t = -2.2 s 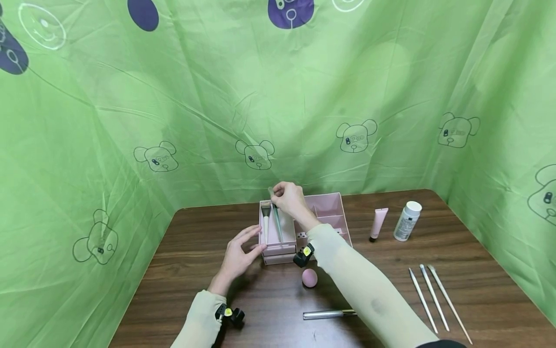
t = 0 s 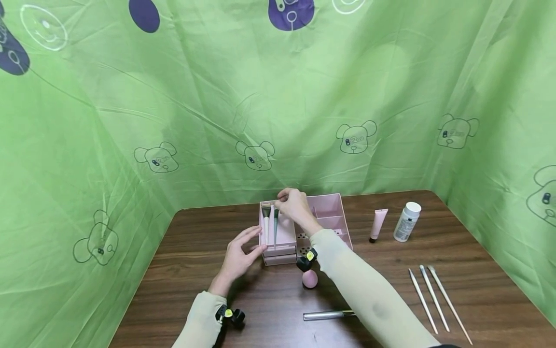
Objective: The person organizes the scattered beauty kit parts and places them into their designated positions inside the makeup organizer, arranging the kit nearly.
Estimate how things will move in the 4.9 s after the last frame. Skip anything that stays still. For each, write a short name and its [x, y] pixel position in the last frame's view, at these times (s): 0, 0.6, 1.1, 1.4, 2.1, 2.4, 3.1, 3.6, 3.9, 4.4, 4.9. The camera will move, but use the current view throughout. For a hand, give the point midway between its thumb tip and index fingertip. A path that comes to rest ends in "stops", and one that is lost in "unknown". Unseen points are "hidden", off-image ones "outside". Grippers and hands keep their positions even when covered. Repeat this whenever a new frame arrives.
right hand: [275, 201] [284, 200] [300, 203] [309, 206] [332, 213] [342, 218] [368, 226] [385, 229] [396, 229] [408, 233] [418, 238]

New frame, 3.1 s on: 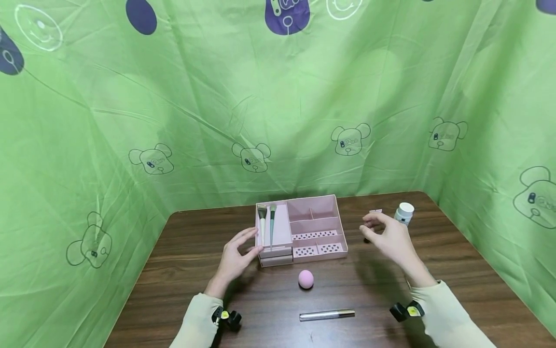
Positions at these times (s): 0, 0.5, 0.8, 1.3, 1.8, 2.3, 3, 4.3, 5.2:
right hand: [363, 226] [379, 228] [390, 228] [402, 232] [411, 237] [417, 240] [424, 245] [435, 265] [431, 276]

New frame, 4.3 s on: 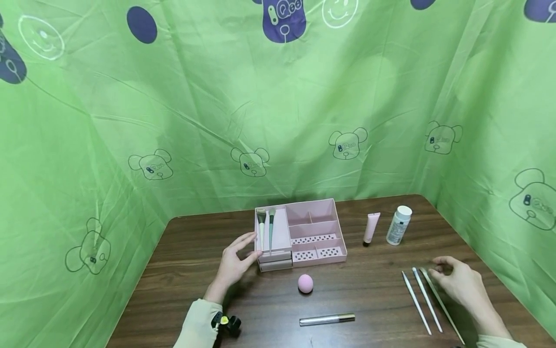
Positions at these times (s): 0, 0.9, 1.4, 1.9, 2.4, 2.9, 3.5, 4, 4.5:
long cream makeup brush: [442, 305] [442, 305] [446, 309] [446, 305] [445, 298] [440, 285] [430, 270] [405, 249] [386, 244]
right hand: [434, 267] [431, 278] [434, 283] [434, 281] [436, 272] [433, 262] [423, 246] [401, 227] [379, 222]

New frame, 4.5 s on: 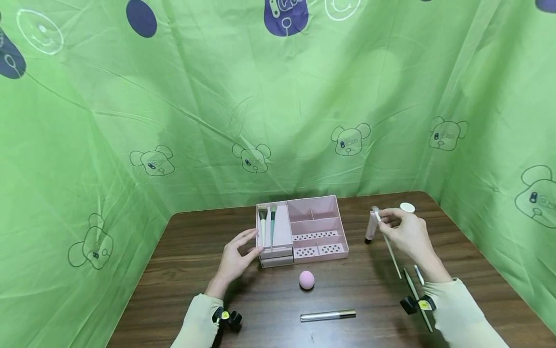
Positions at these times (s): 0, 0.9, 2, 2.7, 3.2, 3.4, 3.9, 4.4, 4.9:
long cream makeup brush: [387, 243] [360, 231] [328, 226] [315, 223] [306, 220] [302, 218] [299, 219] [293, 222] [289, 223]
right hand: [381, 220] [354, 209] [320, 205] [308, 202] [299, 198] [295, 199] [292, 200] [288, 203] [285, 205]

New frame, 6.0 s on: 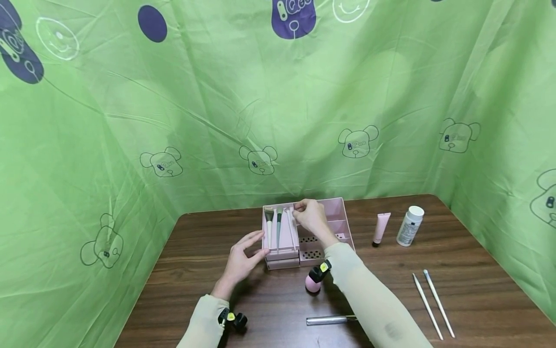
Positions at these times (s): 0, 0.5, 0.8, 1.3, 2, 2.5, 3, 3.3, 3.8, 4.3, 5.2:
right hand: [293, 211] [297, 212] [302, 211] [306, 213] [319, 218] [334, 223] [346, 229] [353, 233] [362, 240] [375, 247] [400, 252]

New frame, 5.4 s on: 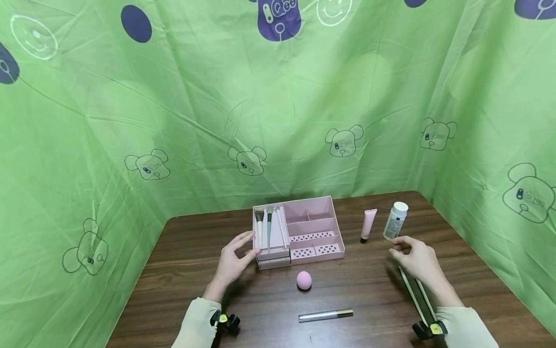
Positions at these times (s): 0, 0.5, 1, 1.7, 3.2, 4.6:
white brush with blue tip: [425, 296] [425, 296] [425, 296] [424, 295] [414, 281] [371, 259]
right hand: [393, 248] [402, 253] [412, 259] [413, 269] [402, 261] [361, 244]

